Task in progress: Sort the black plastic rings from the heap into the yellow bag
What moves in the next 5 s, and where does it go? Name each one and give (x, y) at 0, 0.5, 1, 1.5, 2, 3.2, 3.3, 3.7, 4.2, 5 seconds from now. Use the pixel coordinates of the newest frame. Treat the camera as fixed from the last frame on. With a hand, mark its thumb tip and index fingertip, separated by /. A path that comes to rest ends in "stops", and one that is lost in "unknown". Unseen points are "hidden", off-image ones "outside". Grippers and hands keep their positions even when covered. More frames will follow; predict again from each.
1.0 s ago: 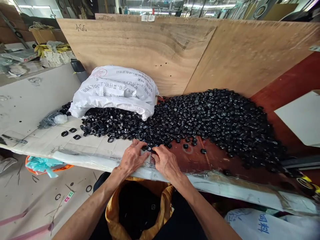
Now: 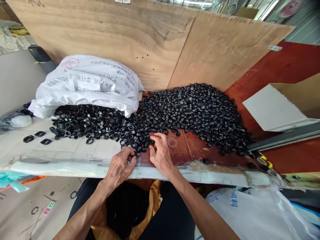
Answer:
black plastic ring: (131, 157) (133, 156) (135, 154) (132, 152) (134, 152) (136, 155) (136, 155) (133, 154) (134, 171) hidden
left hand: (133, 157)/(135, 157) (134, 159)/(136, 153) (134, 157)/(137, 152) (132, 155)/(132, 150) (134, 157)/(134, 152) (136, 160)/(136, 152) (134, 160)/(135, 152) (133, 157)/(133, 152) (133, 174)/(135, 169) (136, 158)/(133, 152)
right hand: (153, 147)/(148, 138) (145, 154)/(140, 153) (147, 149)/(146, 146) (141, 151)/(139, 148) (139, 153)/(136, 149) (137, 158)/(138, 159) (135, 159)/(137, 161) (138, 155)/(135, 154) (138, 175)/(135, 172) (152, 152)/(146, 148)

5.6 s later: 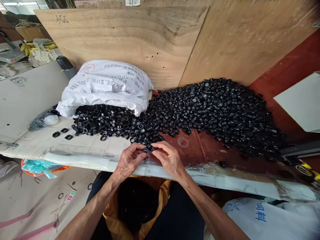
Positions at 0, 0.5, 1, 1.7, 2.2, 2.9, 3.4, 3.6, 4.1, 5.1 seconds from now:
black plastic ring: (146, 149) (146, 151) (148, 152) (148, 150) (147, 151) (146, 169) hidden hidden hidden hidden
left hand: (147, 154)/(147, 149) (146, 154)/(147, 149) (147, 155)/(148, 151) (147, 155)/(147, 151) (146, 155)/(147, 151) (143, 171)/(148, 165) (150, 160)/(149, 153) (150, 150)/(152, 146) (152, 150)/(149, 145) (154, 152)/(152, 148)
right hand: (155, 151)/(152, 147) (149, 152)/(148, 150) (150, 152)/(147, 153) (151, 151)/(149, 148) (149, 154)/(148, 154) (147, 162)/(151, 172) (163, 150)/(162, 146) (163, 144)/(160, 140) (159, 148)/(157, 144) (158, 149)/(154, 151)

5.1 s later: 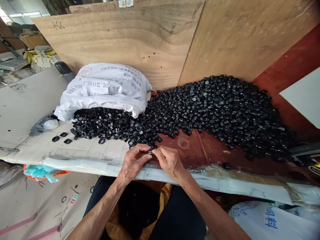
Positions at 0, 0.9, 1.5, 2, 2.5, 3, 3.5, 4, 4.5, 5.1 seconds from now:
black plastic ring: (150, 152) (151, 160) (146, 179) hidden hidden hidden hidden hidden hidden hidden
black plastic ring: hidden hidden hidden hidden (160, 152) (155, 153) (150, 151) (151, 152) (152, 149) (153, 153)
left hand: (151, 155)/(150, 151) (151, 165)/(151, 159) (144, 184)/(145, 178) (153, 164)/(151, 161) (159, 155)/(158, 151) (156, 155)/(157, 149) (153, 155)/(150, 149) (152, 156)/(152, 151) (155, 153)/(153, 147) (154, 156)/(153, 151)
right hand: (156, 152)/(153, 154) (156, 159)/(154, 163) (147, 180)/(149, 182) (200, 167)/(197, 162) (186, 153)/(186, 151) (161, 151)/(161, 150) (154, 153)/(151, 150) (154, 152)/(151, 151) (153, 147)/(156, 151) (156, 151)/(154, 142)

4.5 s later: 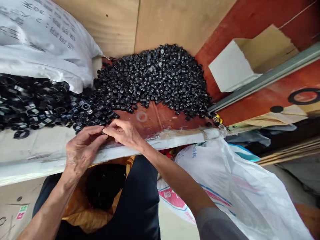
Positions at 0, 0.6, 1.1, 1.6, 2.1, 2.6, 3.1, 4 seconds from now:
black plastic ring: (104, 131) (106, 135) (105, 135) (102, 134) (103, 136) (104, 153) hidden hidden
black plastic ring: hidden hidden hidden hidden hidden hidden (81, 136) (74, 136)
left hand: (107, 135)/(104, 129) (107, 138)/(106, 134) (105, 138)/(105, 133) (103, 138)/(103, 132) (103, 139)/(104, 133) (100, 158)/(106, 151) (84, 138)/(81, 132) (73, 142)/(78, 132)
right hand: (104, 129)/(110, 133) (108, 132)/(106, 123) (108, 130)/(113, 139) (107, 134)/(109, 138) (108, 137)/(106, 136) (108, 149)/(110, 150) (112, 129)/(112, 126) (88, 140)/(90, 133)

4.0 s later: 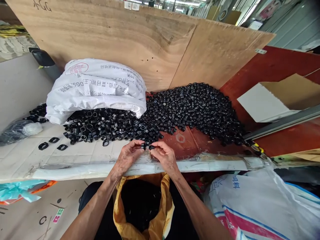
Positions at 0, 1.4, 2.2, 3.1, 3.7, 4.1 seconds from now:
black plastic ring: (143, 146) (147, 150) (147, 149) (145, 152) (143, 171) hidden
left hand: (145, 150)/(144, 143) (148, 153)/(148, 149) (147, 152)/(148, 149) (147, 156)/(146, 152) (141, 176)/(144, 172) (147, 146)/(147, 140)
right hand: (151, 151)/(151, 145) (151, 152)/(148, 146) (149, 153)/(148, 152) (149, 157)/(146, 154) (145, 174)/(144, 176) (155, 146)/(153, 140)

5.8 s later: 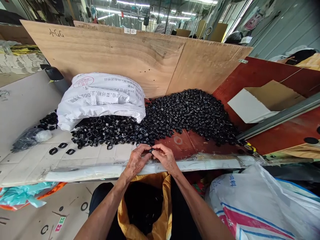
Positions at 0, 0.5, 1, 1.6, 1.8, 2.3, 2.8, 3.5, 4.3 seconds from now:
black plastic ring: (150, 151) (151, 151) (150, 152) (151, 150) (149, 151) (151, 151) (150, 149) (149, 165) (150, 183)
left hand: (150, 154)/(151, 150) (150, 154)/(152, 150) (151, 154)/(153, 151) (151, 153)/(152, 150) (150, 154)/(152, 150) (151, 153)/(152, 150) (149, 152)/(150, 148) (150, 168)/(149, 164) (149, 184)/(153, 182)
right hand: (153, 152)/(152, 149) (154, 153)/(153, 151) (152, 150)/(151, 151) (152, 151)/(152, 150) (152, 150)/(152, 153) (153, 150)/(153, 155) (153, 152)/(152, 152) (152, 169)/(150, 167) (153, 180)/(157, 183)

